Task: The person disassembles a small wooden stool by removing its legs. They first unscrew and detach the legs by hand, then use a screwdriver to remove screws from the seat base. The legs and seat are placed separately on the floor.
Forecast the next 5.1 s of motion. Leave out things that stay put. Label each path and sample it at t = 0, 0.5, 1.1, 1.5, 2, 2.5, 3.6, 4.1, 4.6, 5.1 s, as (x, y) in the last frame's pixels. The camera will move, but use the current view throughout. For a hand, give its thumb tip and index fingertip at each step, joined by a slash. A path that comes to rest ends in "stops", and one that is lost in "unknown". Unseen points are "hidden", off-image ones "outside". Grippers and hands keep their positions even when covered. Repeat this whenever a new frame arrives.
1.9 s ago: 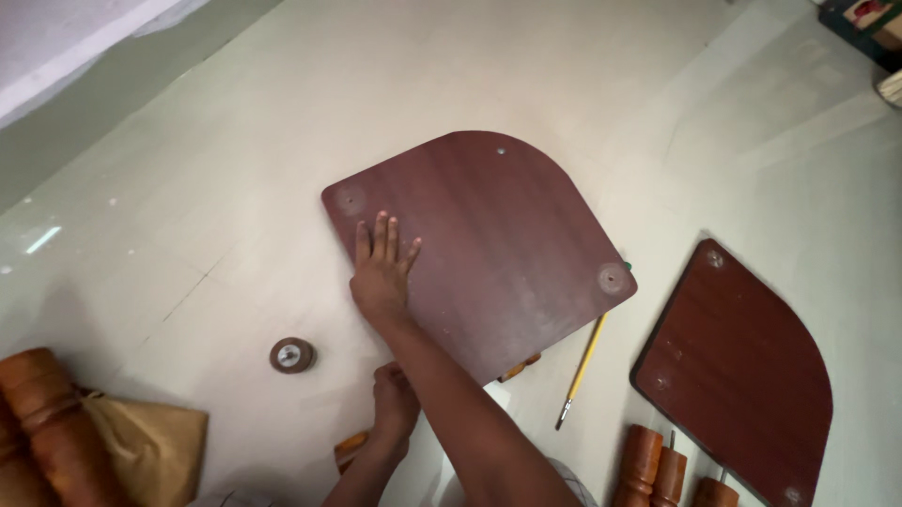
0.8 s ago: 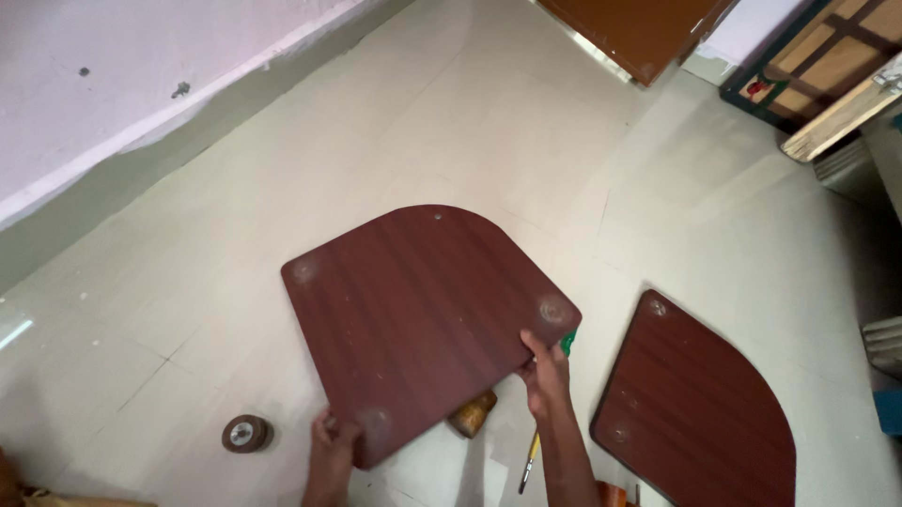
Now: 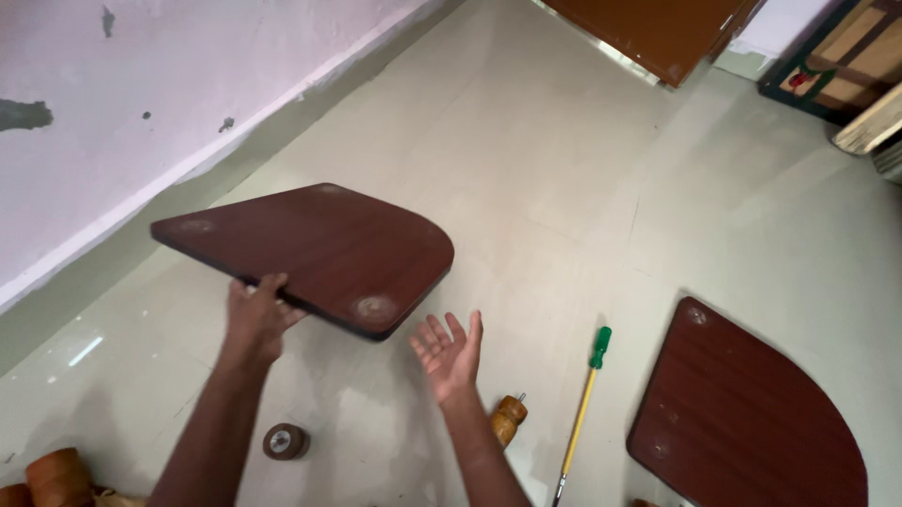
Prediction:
dark red wooden seat board: (317, 253) (326, 240) (416, 275) (411, 276) (406, 270) (364, 286) (374, 283) stops
green and yellow screwdriver: (584, 411) (584, 411) (584, 411) (579, 404) (590, 270) (503, 261) (435, 236) (433, 241) (454, 248) (422, 233)
short brown wooden leg: hidden hidden (452, 370) (415, 373) (409, 369) (384, 375) (396, 378) stops
small metal screw: hidden hidden (464, 344) (435, 349) (408, 339) (410, 348) stops
left hand: (282, 275)/(265, 267) (193, 251)/(252, 228) (378, 316)/(354, 289) (348, 308)/(342, 295) (401, 362)/(384, 354) (415, 362)/(394, 342) (425, 320)/(433, 319) (429, 323)/(437, 315) (427, 320)/(436, 326) (442, 325)/(437, 322)
right hand: (477, 314)/(444, 315) (439, 310)/(435, 306) (410, 354)/(405, 347) (572, 393)/(598, 408) (584, 274)/(584, 275) (502, 260)/(509, 261) (435, 254)/(442, 249) (436, 258)/(437, 257) (484, 225)/(476, 259) (448, 192)/(443, 236)

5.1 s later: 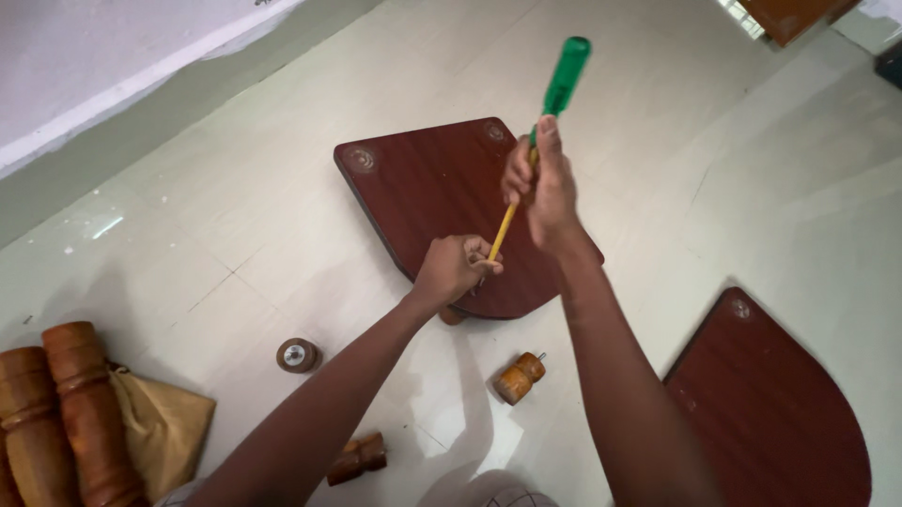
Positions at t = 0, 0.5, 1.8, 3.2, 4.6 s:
green and yellow screwdriver: (530, 162) (564, 182) (547, 188) (541, 190) (542, 177)
left hand: (499, 268)/(493, 265) (490, 269)/(495, 268) (474, 267)/(485, 274) stops
right hand: (549, 120)/(528, 172) (529, 188)/(544, 190) (513, 202)/(528, 202) (510, 205)/(517, 205) (511, 209)/(514, 197)

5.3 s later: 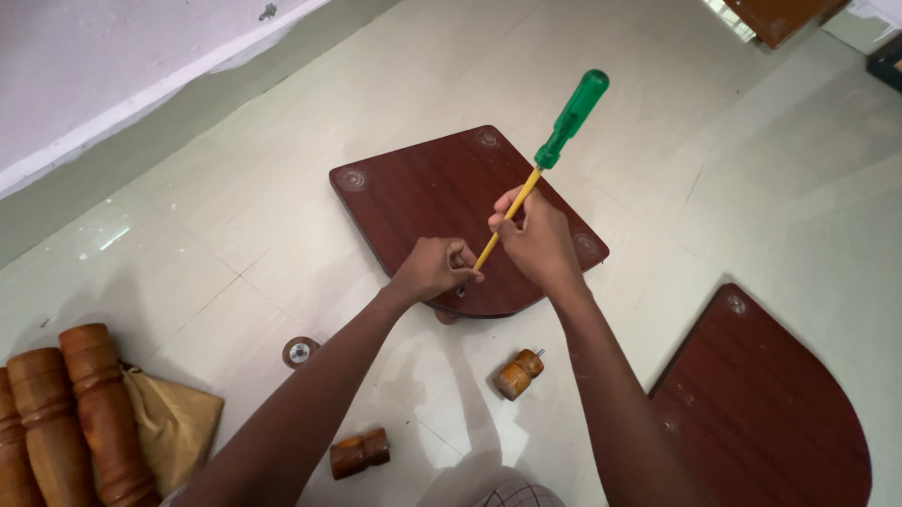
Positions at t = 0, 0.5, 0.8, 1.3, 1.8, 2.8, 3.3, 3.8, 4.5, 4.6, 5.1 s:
green and yellow screwdriver: (533, 180) (529, 178) (539, 183) (517, 181) (522, 183) (533, 179) (529, 178) (514, 173) (531, 176) (540, 179) (539, 178)
right hand: (496, 224)/(504, 213) (494, 226)/(496, 218) (496, 230)/(501, 222) (481, 236)/(491, 230) (488, 236)/(483, 229) (488, 238)/(491, 230) (489, 237)/(497, 233) (480, 239)/(487, 233) (489, 240)/(490, 232) (494, 239)/(494, 225) (491, 244)/(491, 234)

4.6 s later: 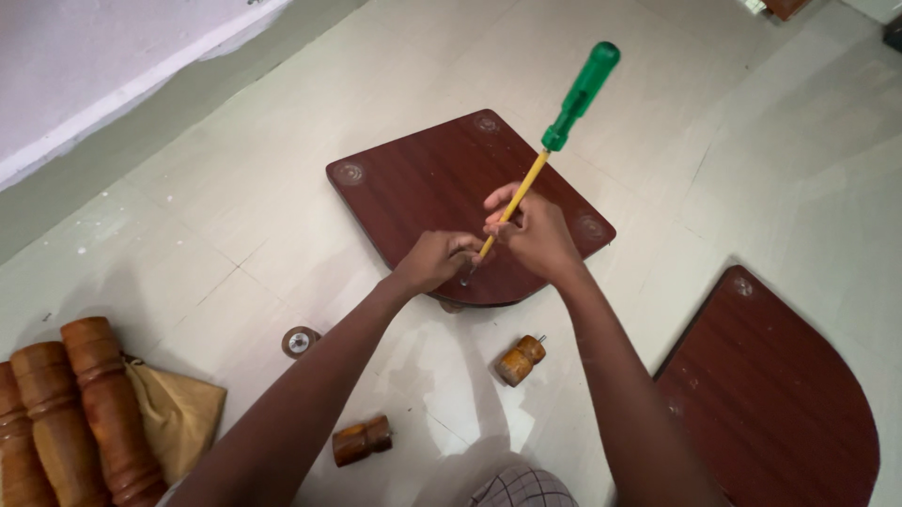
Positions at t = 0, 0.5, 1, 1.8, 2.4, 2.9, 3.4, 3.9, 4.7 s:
green and yellow screwdriver: (540, 162) (538, 160) (545, 161) (535, 156) (518, 149) (638, 301) (618, 322) stops
short brown wooden leg: (451, 306) (451, 306) (451, 306) (451, 306) (451, 306) (451, 306) (451, 306) (432, 302) (440, 303)
left hand: (475, 257)/(483, 256) (476, 261)/(482, 258) (475, 259)/(479, 256) (485, 271)/(467, 262) (479, 261)/(467, 257) (454, 263)/(459, 262) (398, 301)/(390, 294) (459, 306)/(455, 288) (460, 308)/(446, 293)
right hand: (494, 224)/(494, 210) (491, 230)/(491, 220) (491, 233)/(489, 223) (481, 237)/(489, 227) (480, 236)/(483, 225) (621, 320)/(628, 314) (605, 331)/(622, 324) (448, 279)/(453, 274) (519, 278)/(520, 286)

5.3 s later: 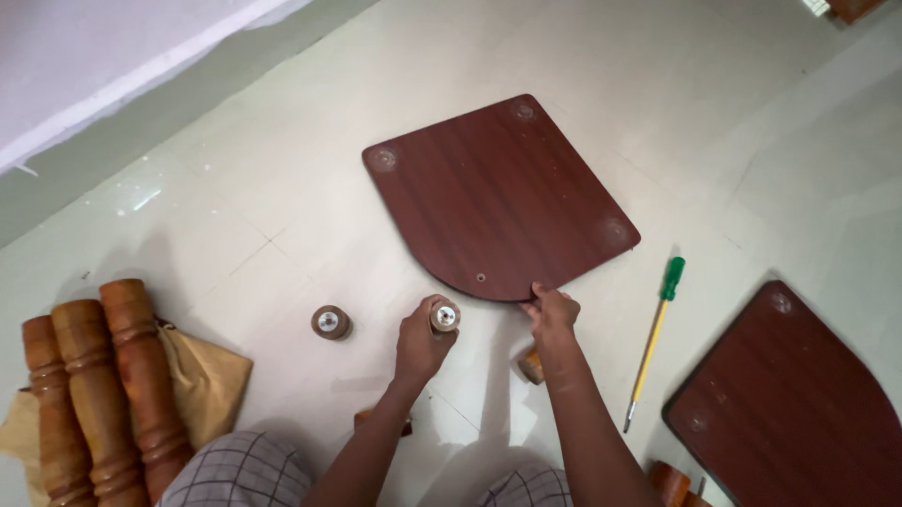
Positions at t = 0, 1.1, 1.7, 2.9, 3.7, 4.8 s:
small metal screw: (481, 277) (468, 276) (470, 275) (470, 301) stops
left hand: (456, 328)/(445, 301) (435, 355)/(405, 288) (436, 351)/(406, 288) (295, 393)/(287, 313) (292, 393)/(299, 351) outside
right hand: (536, 284)/(542, 284) (470, 279)/(477, 264) (466, 286)/(478, 267) outside/(584, 418) (587, 505)/(576, 418) outside

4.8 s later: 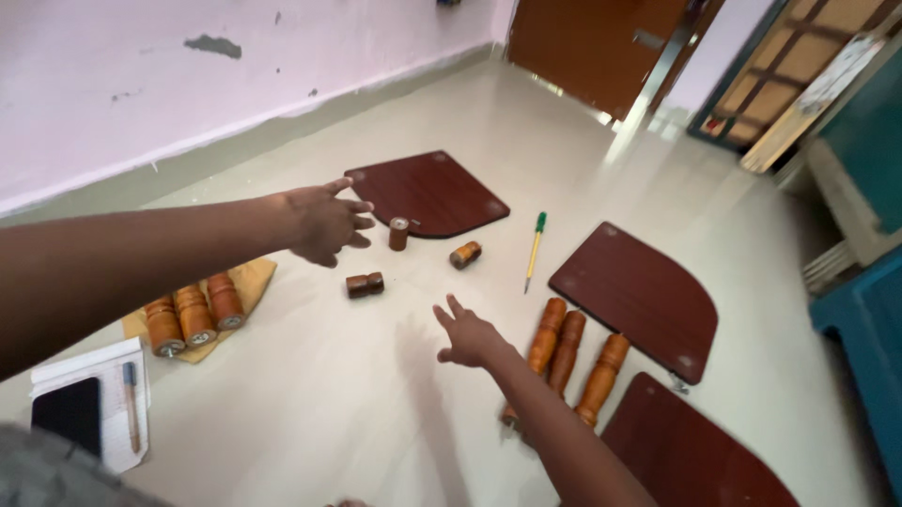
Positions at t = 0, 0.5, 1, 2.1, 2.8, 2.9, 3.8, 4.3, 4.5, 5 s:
short dark wooden leg: (365, 284) (365, 284) (365, 284) (365, 284) (375, 294) (379, 293) (381, 303) stops
short amber wooden leg with bolt: (465, 255) (465, 255) (465, 255) (465, 255) (465, 255) (465, 255) (481, 266) (478, 290) (474, 303) (461, 308)
left hand: (331, 267)/(369, 246) (429, 223)/(462, 205) (470, 206)/(512, 193) (346, 316)/(337, 282) (349, 319)/(349, 293) (349, 322)/(350, 297) (336, 317)/(344, 293) (339, 318)/(344, 296) (340, 320)/(346, 298) (383, 313)/(367, 274)
right hand: (444, 361)/(439, 306) (494, 303)/(500, 249) (476, 346)/(489, 315) (386, 322)/(403, 284) (374, 300)/(372, 278) (377, 301)/(376, 280) (465, 256)/(502, 269) (459, 294)/(481, 281) (452, 308)/(478, 293) (439, 307)/(460, 297)

